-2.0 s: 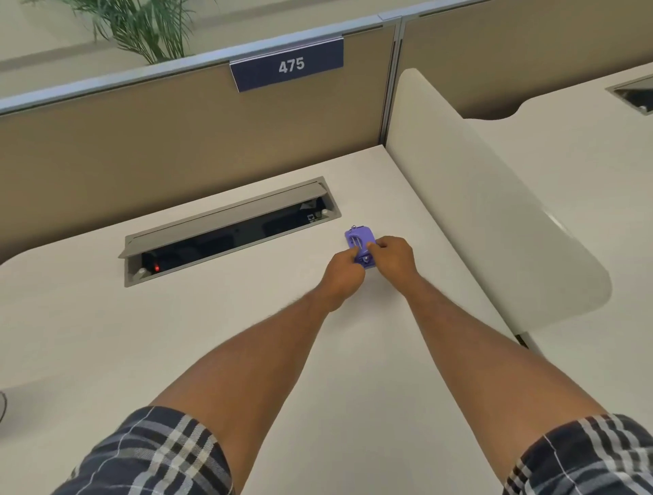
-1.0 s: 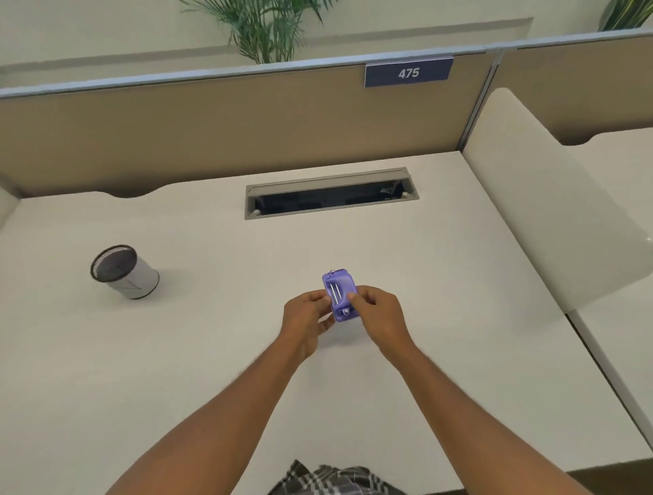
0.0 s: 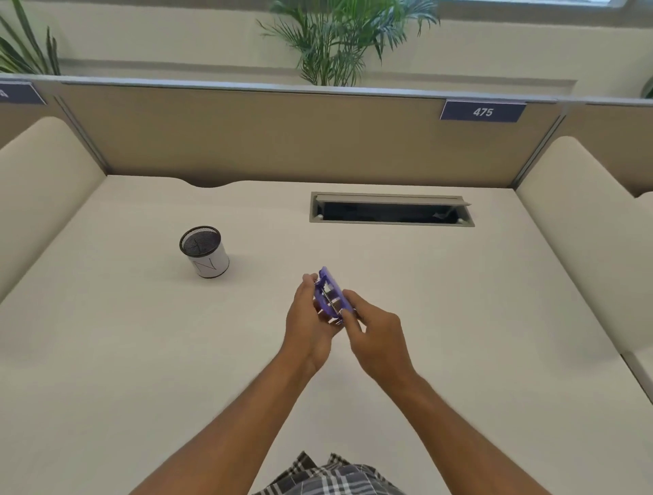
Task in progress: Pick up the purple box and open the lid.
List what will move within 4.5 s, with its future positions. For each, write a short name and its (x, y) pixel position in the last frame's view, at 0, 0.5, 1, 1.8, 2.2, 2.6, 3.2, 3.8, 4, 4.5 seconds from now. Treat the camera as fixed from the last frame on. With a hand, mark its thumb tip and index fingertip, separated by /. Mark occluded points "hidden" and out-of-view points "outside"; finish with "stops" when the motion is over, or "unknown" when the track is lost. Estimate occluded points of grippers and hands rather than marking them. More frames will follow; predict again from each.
purple box (hole punch): (331, 296) (305, 307) (304, 302) (306, 303) (305, 303) (314, 307) stops
translucent plastic lid: (337, 291) (305, 304) (305, 298) (306, 302) (304, 302) (315, 306) stops
left hand: (311, 279)/(327, 278) (283, 281)/(319, 289) (278, 278)/(314, 280) (279, 279)/(310, 280) (279, 280)/(311, 281) (286, 277)/(318, 281) (286, 279)/(316, 280) (285, 279)/(313, 276) (285, 284)/(308, 276) (285, 282)/(309, 278)
right hand: (350, 311)/(339, 292) (320, 339)/(316, 324) (318, 327)/(318, 319) (341, 317)/(328, 312) (342, 315)/(327, 309) (325, 268)/(318, 268) (320, 273)/(315, 277) (307, 272)/(297, 275) (297, 274)/(288, 281) (299, 276)/(290, 280)

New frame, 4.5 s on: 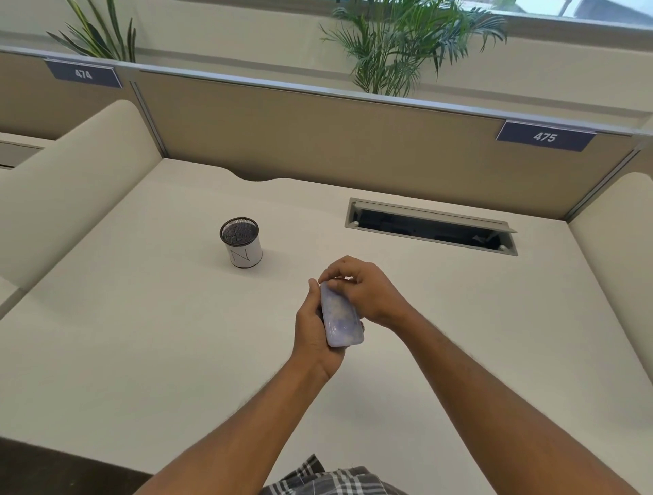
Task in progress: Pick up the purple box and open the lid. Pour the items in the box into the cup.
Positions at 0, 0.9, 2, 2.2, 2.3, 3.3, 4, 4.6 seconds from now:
purple box (hole punch): (342, 316) (331, 307) (332, 304) (324, 303) (318, 302) (221, 219) (223, 213) (225, 214)
translucent plastic lid: (342, 316) (336, 299) (378, 291) (366, 316) (362, 324) (346, 345) stops
white paper bits: hidden hidden (330, 301) (322, 300) (316, 299) (221, 219) (234, 228) (236, 232)
left hand: (317, 284)/(341, 284) (317, 279)/(345, 287) (315, 288)/(331, 283) (306, 289)/(322, 284) (299, 289)/(314, 286) (206, 211)/(211, 210) (214, 206)/(213, 200) (217, 209)/(216, 201)
right hand: (332, 281)/(322, 283) (336, 334)/(339, 313) (397, 307)/(387, 306) (384, 328)/(380, 329) (377, 335)/(374, 337) (318, 265)/(311, 271) (258, 229)/(257, 222) (254, 226)/(245, 217)

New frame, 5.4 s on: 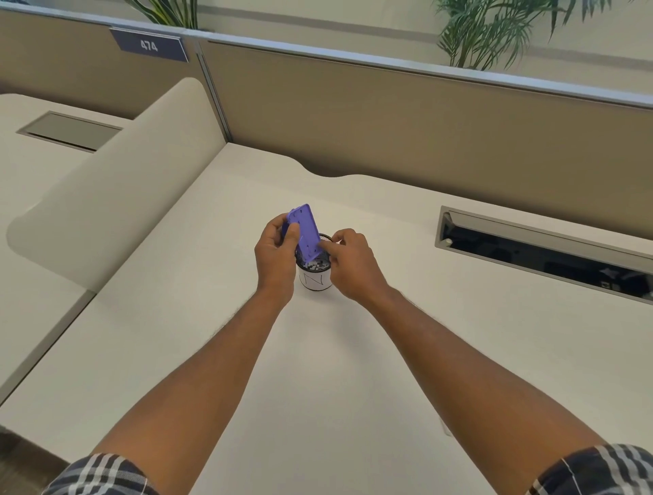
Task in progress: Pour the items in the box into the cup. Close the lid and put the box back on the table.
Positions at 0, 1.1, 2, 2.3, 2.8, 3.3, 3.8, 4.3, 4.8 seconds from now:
purple box (hole punch): (305, 233) (343, 292) (439, 398) (468, 408) (476, 409) (491, 404) (512, 430) (489, 411) (493, 403)
translucent plastic lid: (446, 426) (450, 403) (524, 446) (575, 481) (549, 475) (528, 435) (554, 472) (524, 446) (528, 437)
left hand: (294, 227)/(291, 216) (322, 279)/(332, 272) (420, 375)/(434, 376) (451, 391)/(462, 379) (470, 403)/(474, 381) (480, 385)/(480, 383) (490, 389)/(499, 394) (464, 374)/(474, 382) (469, 373)/(470, 363)
right hand: (335, 260)/(321, 244) (448, 378)/(462, 370) (501, 418)/(494, 401) (537, 429)/(520, 405) (498, 459)/(502, 408) (484, 452)/(481, 400) (533, 381)/(519, 382) (521, 425)/(514, 424) (530, 437)/(523, 431)

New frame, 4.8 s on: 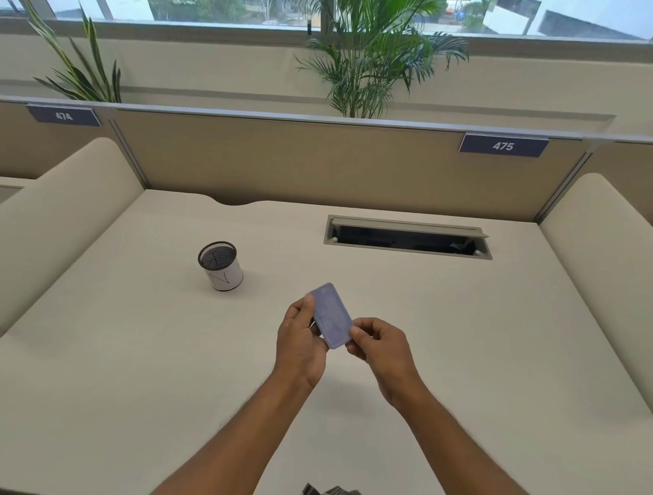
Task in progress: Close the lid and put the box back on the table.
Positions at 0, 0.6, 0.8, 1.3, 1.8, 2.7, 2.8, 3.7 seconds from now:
purple box (hole punch): (330, 316) (330, 308) (327, 307) (347, 315) (348, 321) (366, 324) (376, 326) (505, 286)
translucent plastic lid: (331, 315) (331, 306) (328, 304) (348, 304) hidden hidden hidden hidden
left hand: (311, 299)/(317, 296) (311, 296)/(314, 293) (314, 296)/(307, 290) (314, 307)/(326, 297) (327, 311)/(336, 306) (354, 328)/(363, 319) (363, 330)/(372, 321) (495, 292)/(486, 284)
right hand: (353, 331)/(348, 328) (333, 336)/(348, 308) (339, 334)/(338, 308) (374, 311)/(363, 305) (360, 314)/(353, 309) (387, 313)/(374, 312) (389, 316)/(382, 313) (522, 289)/(510, 284)

